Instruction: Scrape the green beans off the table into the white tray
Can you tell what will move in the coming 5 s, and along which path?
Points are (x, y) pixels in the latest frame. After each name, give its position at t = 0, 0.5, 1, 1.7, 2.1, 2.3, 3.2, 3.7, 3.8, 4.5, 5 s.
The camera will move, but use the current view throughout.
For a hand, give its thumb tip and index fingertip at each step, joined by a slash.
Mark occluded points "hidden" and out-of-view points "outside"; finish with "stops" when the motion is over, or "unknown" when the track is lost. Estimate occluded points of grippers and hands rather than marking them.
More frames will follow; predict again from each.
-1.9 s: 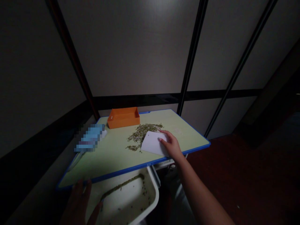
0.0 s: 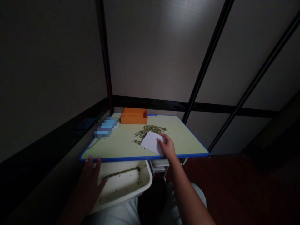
white plastic scraper: (153, 142) (148, 143) (151, 143) (153, 145) (154, 146) (153, 147) (147, 153) (145, 154) (147, 152) (139, 149) (151, 143)
right hand: (159, 139)/(158, 135) (154, 140)/(153, 135) (157, 140)/(156, 135) (159, 142)/(158, 137) (160, 143)/(159, 138) (160, 143)/(159, 139) (155, 148)/(154, 144) (152, 149)/(153, 145) (155, 147)/(156, 144) (145, 144)/(146, 140) (157, 140)/(159, 136)

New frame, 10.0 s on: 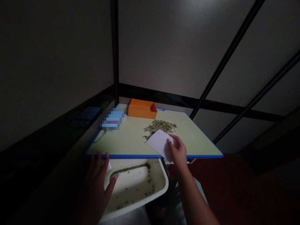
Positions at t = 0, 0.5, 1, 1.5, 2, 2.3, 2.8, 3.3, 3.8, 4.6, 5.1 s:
white plastic scraper: (161, 143) (161, 142) (161, 141) (161, 142) (160, 142) (160, 142) (157, 141) (158, 145) (154, 146) (149, 148) (182, 136)
right hand: (169, 140)/(169, 136) (171, 139)/(170, 135) (170, 138)/(169, 135) (169, 138)/(169, 135) (168, 138)/(168, 135) (168, 139)/(168, 135) (165, 139)/(165, 135) (164, 141)/(164, 137) (159, 142)/(160, 137) (153, 142)/(153, 136) (190, 134)/(191, 132)

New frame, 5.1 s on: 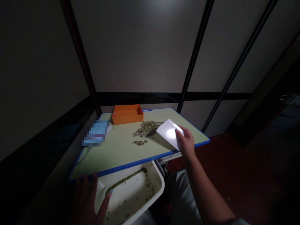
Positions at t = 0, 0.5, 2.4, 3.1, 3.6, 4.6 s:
white plastic scraper: (170, 133) (170, 138) (139, 137) (140, 138) (147, 138) (148, 139)
right hand: (177, 130)/(178, 127) (177, 137)/(181, 136) (147, 136)/(144, 129) (147, 135)/(145, 128) (154, 132)/(156, 132) (153, 133)/(154, 132)

